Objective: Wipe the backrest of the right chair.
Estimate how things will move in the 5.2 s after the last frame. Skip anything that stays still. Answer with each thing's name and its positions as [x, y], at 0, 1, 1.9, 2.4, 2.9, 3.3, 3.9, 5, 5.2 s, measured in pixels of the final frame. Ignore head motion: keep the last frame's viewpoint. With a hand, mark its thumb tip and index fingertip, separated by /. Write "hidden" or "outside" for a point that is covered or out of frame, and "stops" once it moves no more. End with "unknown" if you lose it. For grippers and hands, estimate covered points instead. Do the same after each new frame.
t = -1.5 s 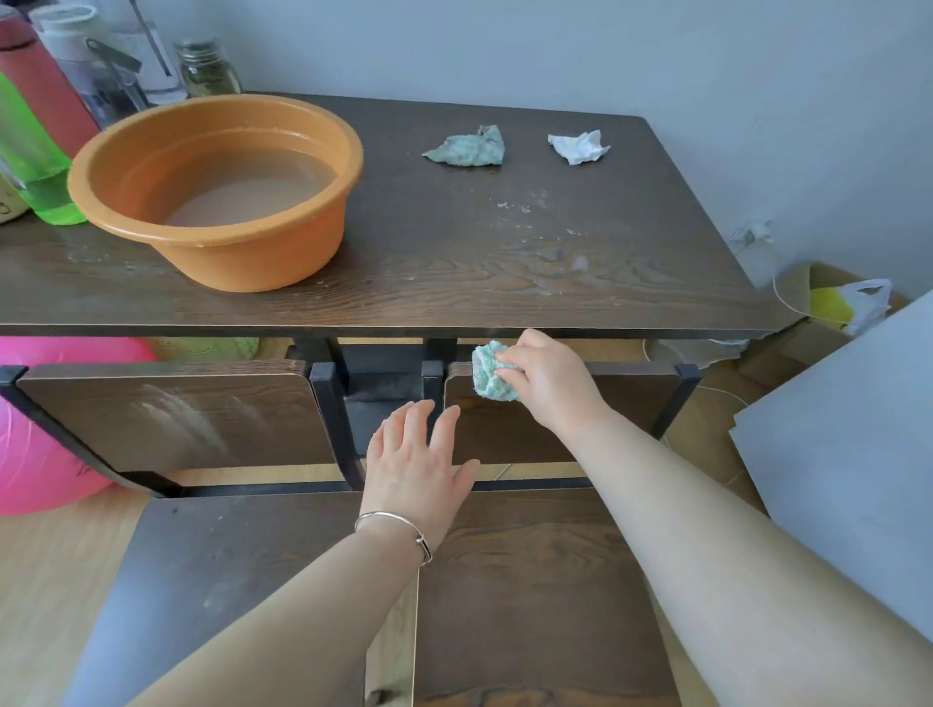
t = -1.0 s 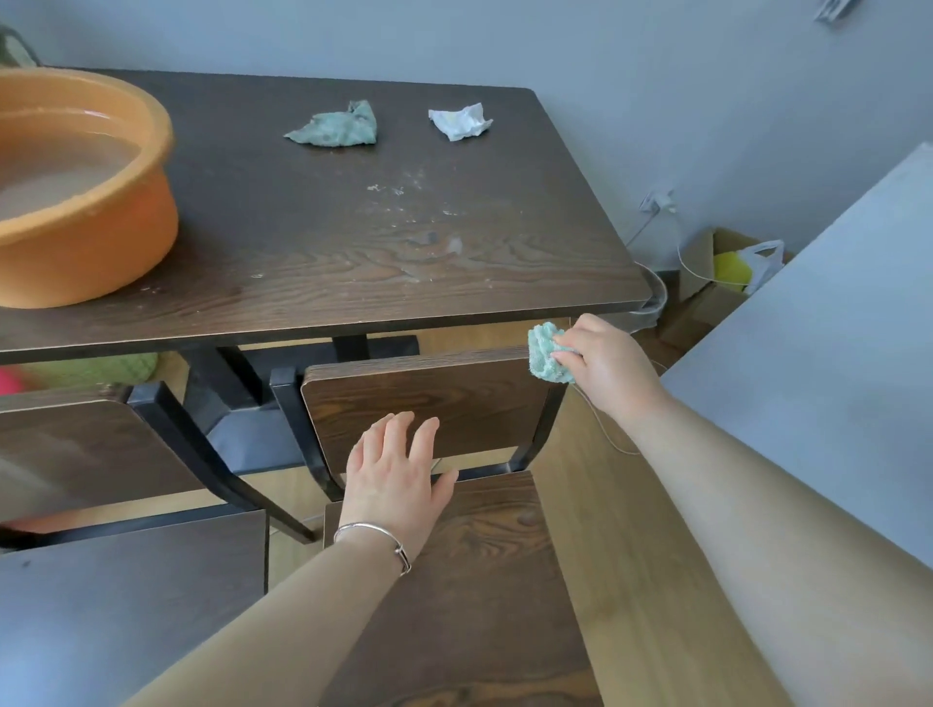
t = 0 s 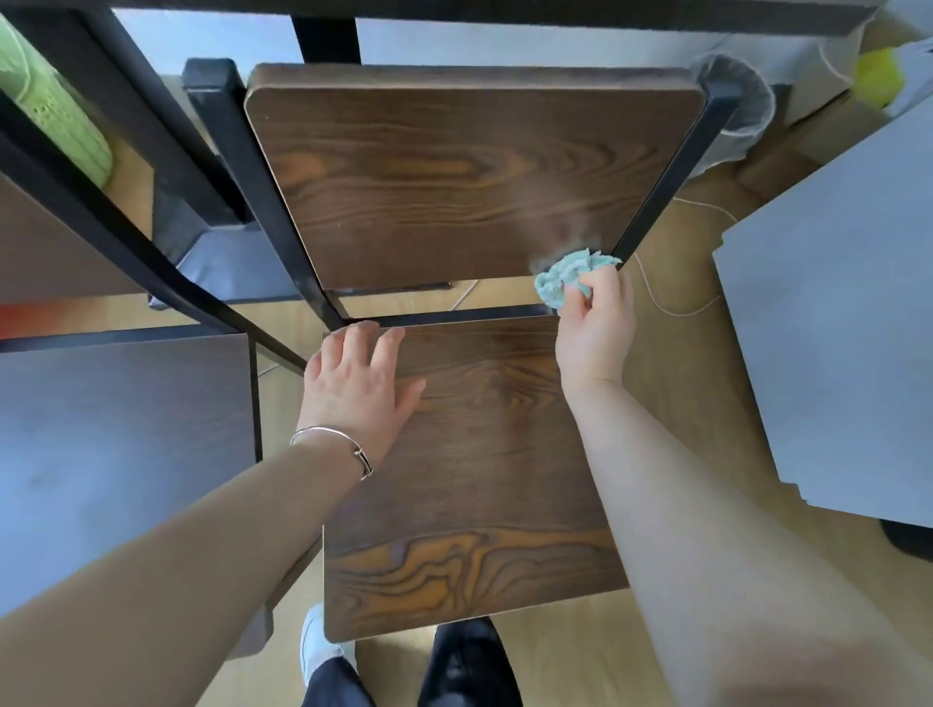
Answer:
light green striped cleaning cloth: [569, 277] [437, 340] [373, 486] [583, 357] [531, 334] [479, 376] [448, 557] [323, 645] [369, 595]
left hand: [418, 377]/[393, 325] [336, 404]/[310, 366] [314, 489]/[287, 440] [447, 400]/[423, 355] [454, 383]/[429, 343] [404, 419]/[378, 379] [373, 506]/[350, 460] [271, 599]/[251, 541] [283, 599]/[265, 537]
right hand: [576, 288]/[583, 294] [448, 334]/[448, 310] [391, 488]/[373, 469] [597, 360]/[597, 338] [534, 338]/[542, 314] [484, 388]/[480, 362] [470, 578]/[447, 542] [342, 653]/[328, 618] [382, 608]/[381, 569]

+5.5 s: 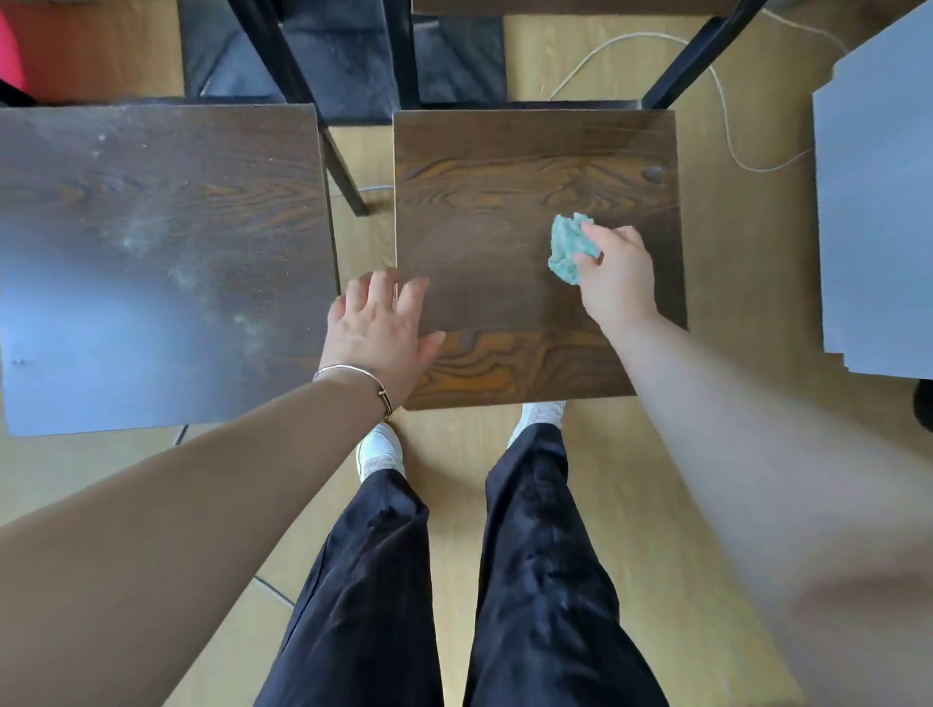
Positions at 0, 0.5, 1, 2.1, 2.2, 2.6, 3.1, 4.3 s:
light green striped cleaning cloth: [570, 246] [570, 227] [595, 168] [598, 182] [599, 185] [611, 188] [611, 186] [597, 137]
left hand: [438, 328]/[416, 276] [522, 285]/[488, 244] [549, 242]/[510, 202] [561, 218]/[527, 179] [558, 220]/[524, 181] [556, 223]/[522, 182] [560, 225]/[526, 186] [551, 147]/[520, 104]
right hand: [585, 255]/[590, 225] [566, 239]/[584, 199] [608, 173]/[617, 130] [593, 173]/[605, 173] [596, 170]/[605, 182] [620, 183]/[642, 155] [626, 201]/[609, 156] [601, 131]/[594, 105]

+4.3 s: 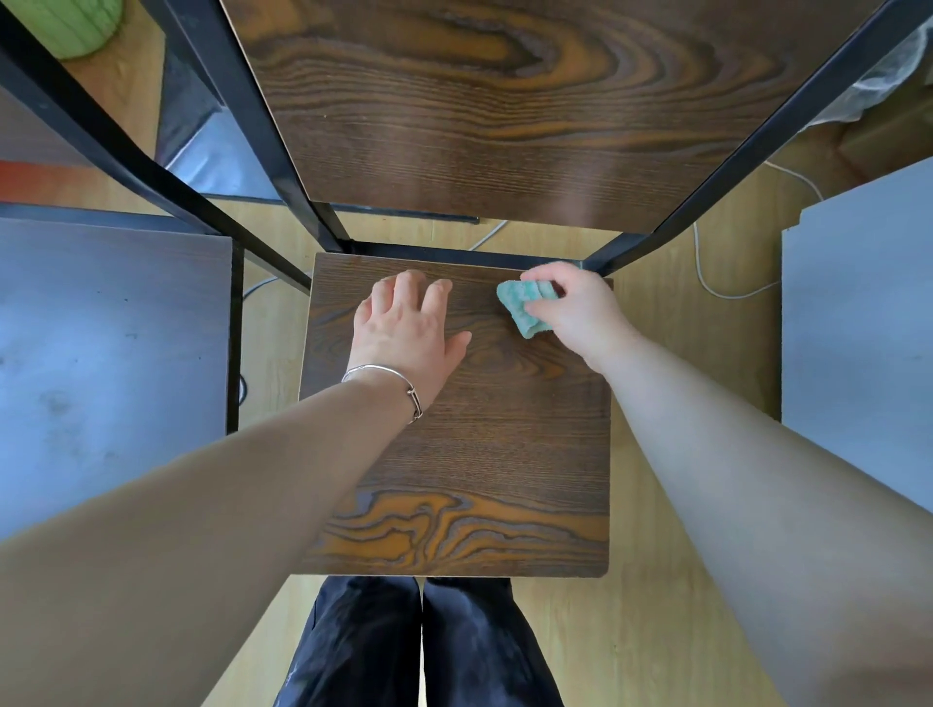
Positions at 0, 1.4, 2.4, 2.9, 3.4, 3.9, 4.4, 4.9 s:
light green striped cleaning cloth: [525, 305] [538, 258] [530, 256] [496, 252] [362, 243] [376, 319] [353, 273] [361, 428]
left hand: [464, 324]/[439, 274] [490, 320]/[470, 273] [452, 300]/[428, 257] [405, 303]/[380, 260] [330, 306]/[301, 267] [321, 321]/[296, 280] [285, 350]/[259, 310] [272, 408]/[249, 359]
right hand: [528, 301]/[525, 271] [539, 274]/[547, 242] [545, 259]/[551, 240] [512, 249]/[510, 240] [364, 239]/[363, 231] [390, 337]/[383, 324] [361, 280]/[353, 248] [376, 441]/[361, 425]

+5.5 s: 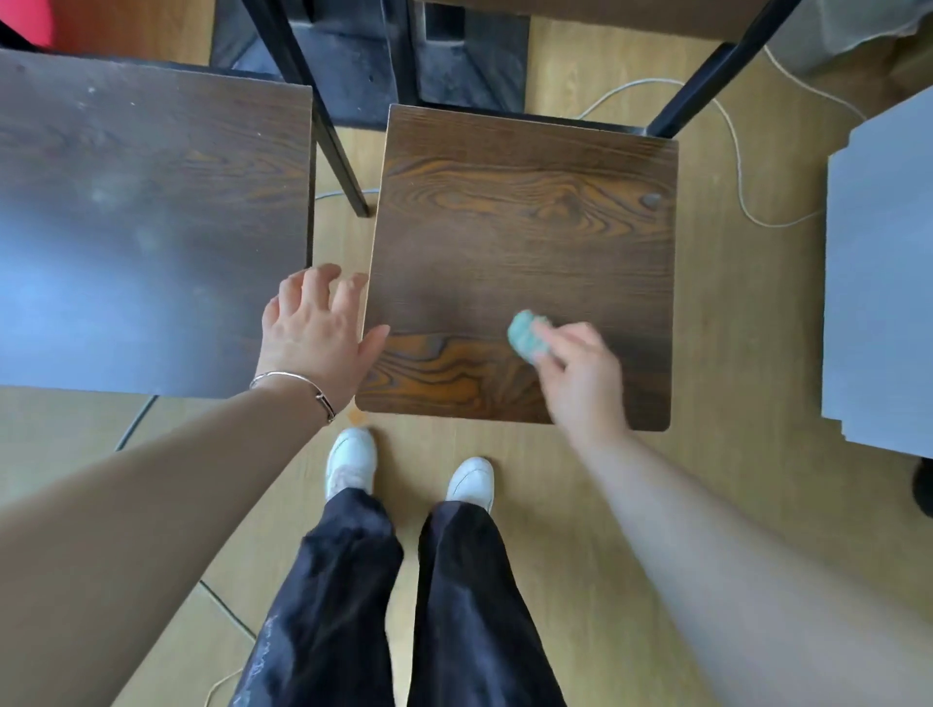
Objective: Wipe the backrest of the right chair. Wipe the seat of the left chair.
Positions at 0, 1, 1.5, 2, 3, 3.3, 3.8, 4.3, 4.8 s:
light green striped cleaning cloth: [528, 335] [513, 320] [429, 194] [397, 243] [611, 348] [539, 367] [333, 410] [141, 290] [89, 216]
left hand: [380, 326]/[355, 280] [440, 313]/[426, 265] [353, 262]/[333, 216] [315, 261]/[294, 211] [341, 360]/[318, 301] [331, 372]/[310, 313] [166, 371]/[143, 308] [17, 315]/outside outside
right hand: [543, 360]/[535, 332] [522, 342]/[519, 312] [442, 203]/[438, 176] [413, 257]/[399, 240] [619, 365]/[616, 337] [546, 387]/[542, 359] [341, 421]/[335, 397] [162, 288]/[159, 287] [112, 199]/[108, 208]

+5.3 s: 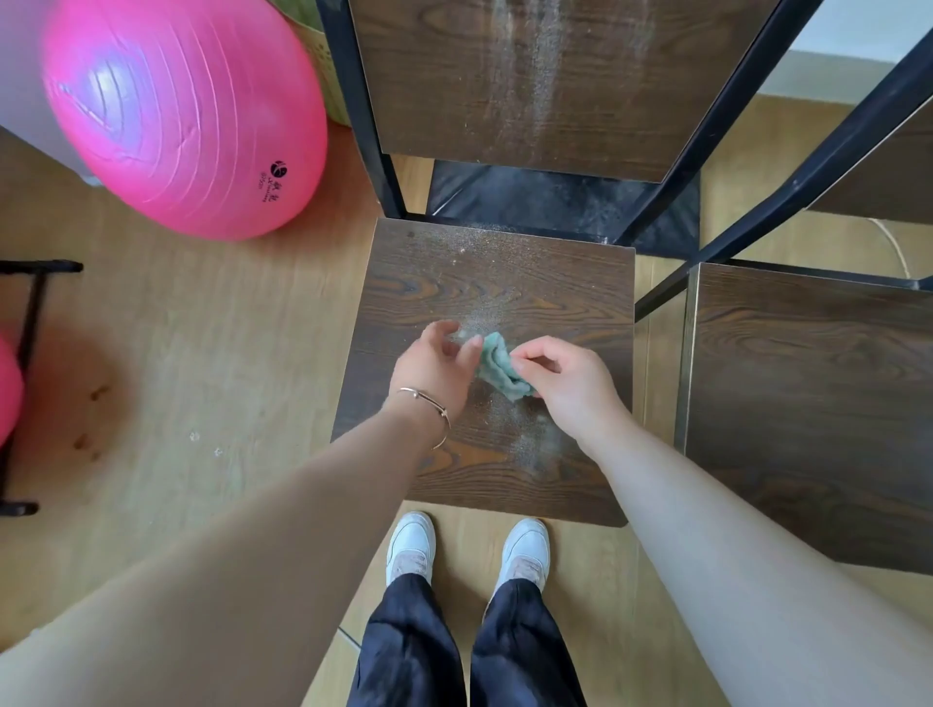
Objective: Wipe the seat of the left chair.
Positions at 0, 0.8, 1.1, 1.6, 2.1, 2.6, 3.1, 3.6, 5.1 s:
light green striped cleaning cloth: [500, 366] [497, 390] [501, 393] [503, 403] [496, 380] [488, 365] [492, 369] [492, 352] [511, 451]
left hand: [477, 338]/[459, 327] [452, 373]/[461, 376] [442, 381]/[453, 380] [441, 406]/[444, 383] [433, 403]/[429, 382] [450, 370]/[445, 352] [481, 302]/[485, 282] [443, 306]/[440, 300] [404, 441]/[402, 427]
right hand: [515, 361]/[507, 360] [520, 380]/[513, 362] [553, 384]/[550, 371] [541, 412]/[540, 392] [494, 327]/[491, 316] [535, 407]/[553, 418] [537, 391]/[547, 403] [563, 375]/[567, 384] [626, 481]/[616, 468]

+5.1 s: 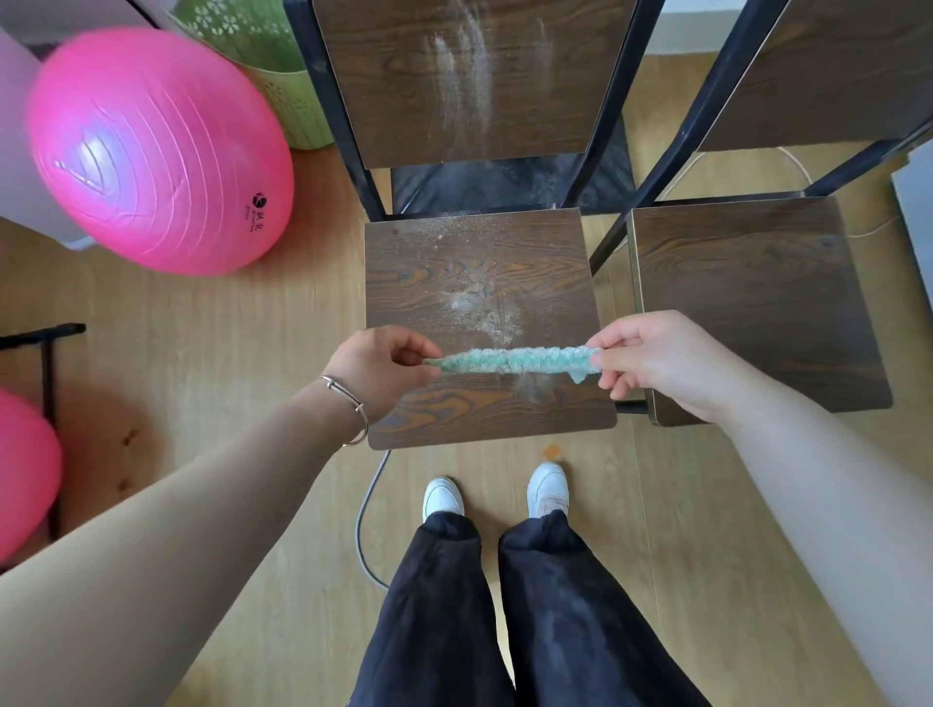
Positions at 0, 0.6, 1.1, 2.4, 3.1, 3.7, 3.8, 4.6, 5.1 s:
light green striped cleaning cloth: [516, 360] [496, 359] [499, 358] [506, 353] [475, 360] [408, 257] [384, 240] [370, 368] [386, 407]
left hand: [441, 370]/[438, 358] [435, 328]/[436, 325] [443, 349]/[440, 344] [421, 355]/[399, 331] [412, 362]/[389, 339] [366, 324]/[345, 305] [354, 319]/[332, 301] [327, 350]/[303, 328] [341, 355]/[317, 331]
right hand: [598, 362]/[590, 357] [554, 314]/[548, 313] [552, 343]/[546, 342] [545, 325]/[551, 313] [476, 370]/[476, 346] [415, 252]/[412, 246] [388, 237]/[385, 227] [371, 381]/[371, 381] [392, 412]/[394, 416]

